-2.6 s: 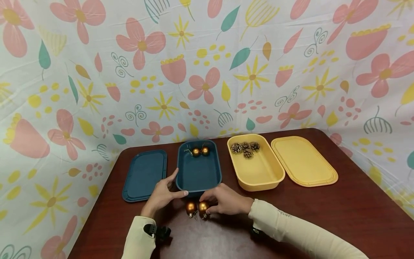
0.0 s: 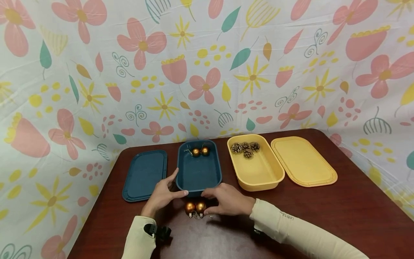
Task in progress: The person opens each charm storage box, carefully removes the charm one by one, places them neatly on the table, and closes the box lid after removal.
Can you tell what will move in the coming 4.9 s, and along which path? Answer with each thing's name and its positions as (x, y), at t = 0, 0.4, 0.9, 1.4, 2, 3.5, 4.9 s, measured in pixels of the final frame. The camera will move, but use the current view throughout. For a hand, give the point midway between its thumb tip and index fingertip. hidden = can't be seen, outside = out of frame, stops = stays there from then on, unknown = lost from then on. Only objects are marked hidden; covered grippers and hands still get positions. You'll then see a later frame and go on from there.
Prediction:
right hand: (209, 205) (209, 195) (210, 168) (206, 153) (200, 145) (200, 151) (196, 153)

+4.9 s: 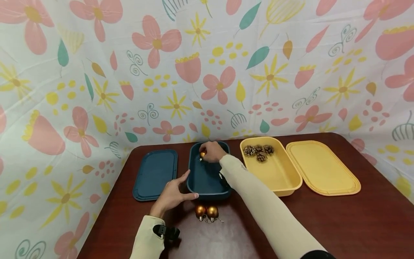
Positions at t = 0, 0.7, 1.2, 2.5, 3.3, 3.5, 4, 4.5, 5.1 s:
gold ball ornament: (203, 154) (205, 156) (204, 155) (206, 158) (214, 171) (216, 175) (220, 188) (224, 195) (226, 204)
right hand: (208, 154) (210, 158) (210, 156) (211, 160) (220, 172) (222, 176) (225, 190) (229, 197) (231, 206)

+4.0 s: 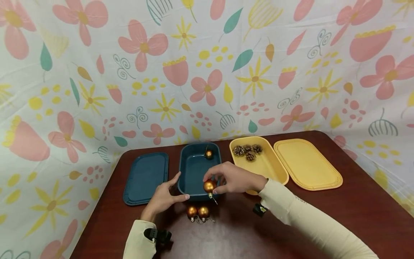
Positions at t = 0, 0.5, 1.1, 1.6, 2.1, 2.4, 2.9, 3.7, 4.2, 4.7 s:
gold ball ornament: (209, 186) (213, 194) (216, 203) (216, 209) (215, 211) stops
right hand: (214, 189) (218, 195) (221, 205) (221, 210) (220, 211) (220, 211) (220, 211) stops

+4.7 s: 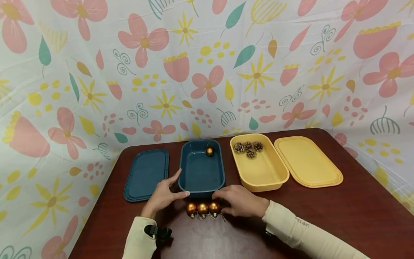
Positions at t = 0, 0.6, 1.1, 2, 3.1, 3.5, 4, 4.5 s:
right hand: (223, 206) (227, 201) (224, 197) (219, 171) (214, 152) stops

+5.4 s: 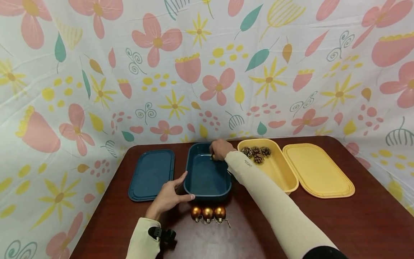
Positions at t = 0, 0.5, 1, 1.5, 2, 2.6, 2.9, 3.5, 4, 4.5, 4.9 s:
gold ball ornament: (214, 156) (214, 157) (214, 156) (211, 153) (208, 154) (212, 154) (213, 157) (218, 161) (221, 165) (227, 176) (232, 189)
right hand: (220, 156) (220, 158) (219, 157) (218, 155) (214, 155) (216, 156) (217, 159) (223, 163) (226, 166) (233, 177) (237, 191)

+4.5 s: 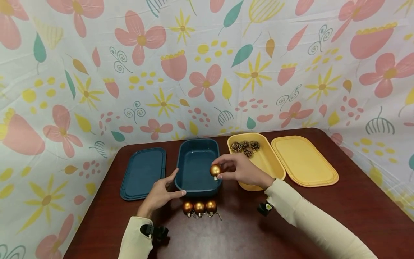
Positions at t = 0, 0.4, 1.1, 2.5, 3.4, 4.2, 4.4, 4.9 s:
gold ball ornament: (215, 170) (220, 182) (222, 196) (222, 203) stops
right hand: (221, 171) (225, 184) (228, 197) (228, 203) (229, 204) (230, 200) (230, 198) (232, 195)

